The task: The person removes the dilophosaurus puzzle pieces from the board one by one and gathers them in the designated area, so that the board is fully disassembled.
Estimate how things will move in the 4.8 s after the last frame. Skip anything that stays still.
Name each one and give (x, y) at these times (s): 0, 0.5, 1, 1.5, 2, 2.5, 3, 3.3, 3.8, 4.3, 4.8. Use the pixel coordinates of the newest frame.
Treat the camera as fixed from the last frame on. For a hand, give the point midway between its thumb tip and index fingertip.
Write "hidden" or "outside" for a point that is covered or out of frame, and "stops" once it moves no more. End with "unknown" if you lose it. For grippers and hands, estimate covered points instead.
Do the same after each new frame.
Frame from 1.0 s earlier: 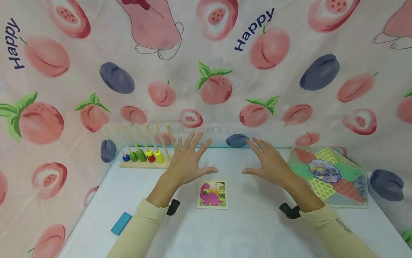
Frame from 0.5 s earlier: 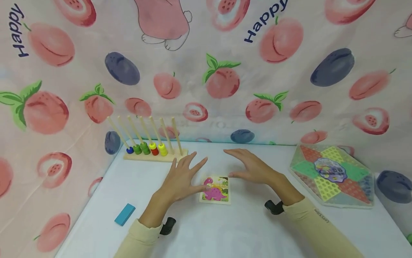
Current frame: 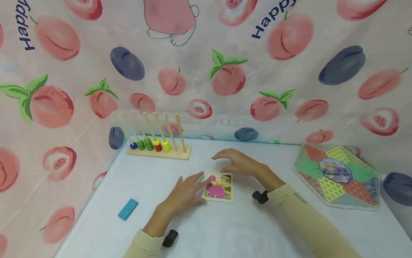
puzzle piece with pink dinosaur head: (211, 178) (211, 178) (211, 178) (213, 175) (213, 175) (214, 173) (216, 169) (229, 160) (247, 164) (245, 167) (244, 168)
right hand: (217, 165) (213, 175) (212, 174) (214, 173) (214, 173) (214, 174) (216, 169) (229, 160) (246, 161) (244, 165) (243, 166)

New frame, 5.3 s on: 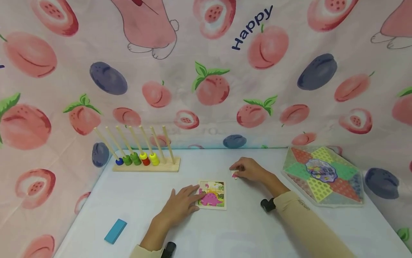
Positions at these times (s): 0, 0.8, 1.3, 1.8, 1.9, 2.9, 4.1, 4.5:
right hand: (233, 172) (232, 169) (223, 168) (212, 180) (212, 181) (209, 185) stops

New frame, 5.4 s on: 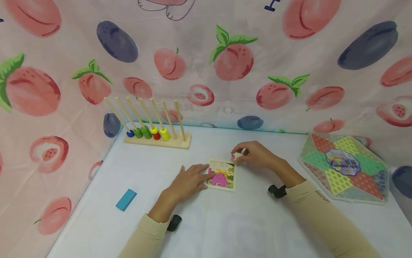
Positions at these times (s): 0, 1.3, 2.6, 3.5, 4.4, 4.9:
cream puzzle piece with pink tab: (236, 156) (262, 156) hidden (263, 157) stops
right hand: (234, 158) (261, 157) (242, 156) (228, 173) stops

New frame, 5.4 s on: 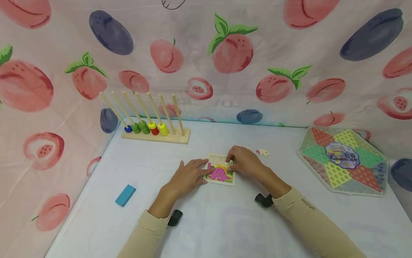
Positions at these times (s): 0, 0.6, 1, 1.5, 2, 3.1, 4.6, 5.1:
puzzle piece with dark foliage: (230, 163) (230, 162) (235, 155) (262, 145) (278, 152) stops
right hand: (228, 167) (227, 166) (234, 157) (261, 146) (278, 152) (279, 153) (236, 159) (218, 166)

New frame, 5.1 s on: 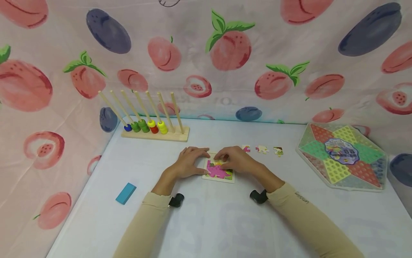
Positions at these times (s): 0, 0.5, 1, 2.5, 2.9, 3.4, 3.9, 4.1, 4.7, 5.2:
puzzle piece with pink dinosaur neck: (210, 166) (210, 166) (211, 164) (243, 153) (250, 157) (246, 162) stops
right hand: (217, 164) (214, 166) (213, 167) (245, 156) (253, 159) (250, 162) (248, 162) (247, 162) (248, 163) (243, 160)

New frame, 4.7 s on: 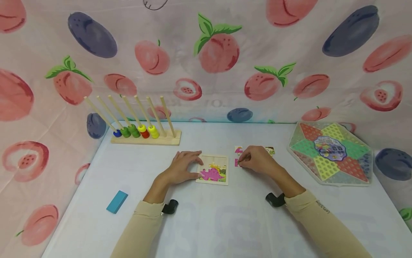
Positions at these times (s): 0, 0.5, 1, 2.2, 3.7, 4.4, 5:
pink and yellow puzzle piece: (214, 170) (214, 170) (214, 170) (214, 170) (216, 170) (238, 160) (258, 166)
right hand: (241, 163) (235, 161) (217, 166) (214, 170) (216, 171) (236, 162) (258, 164)

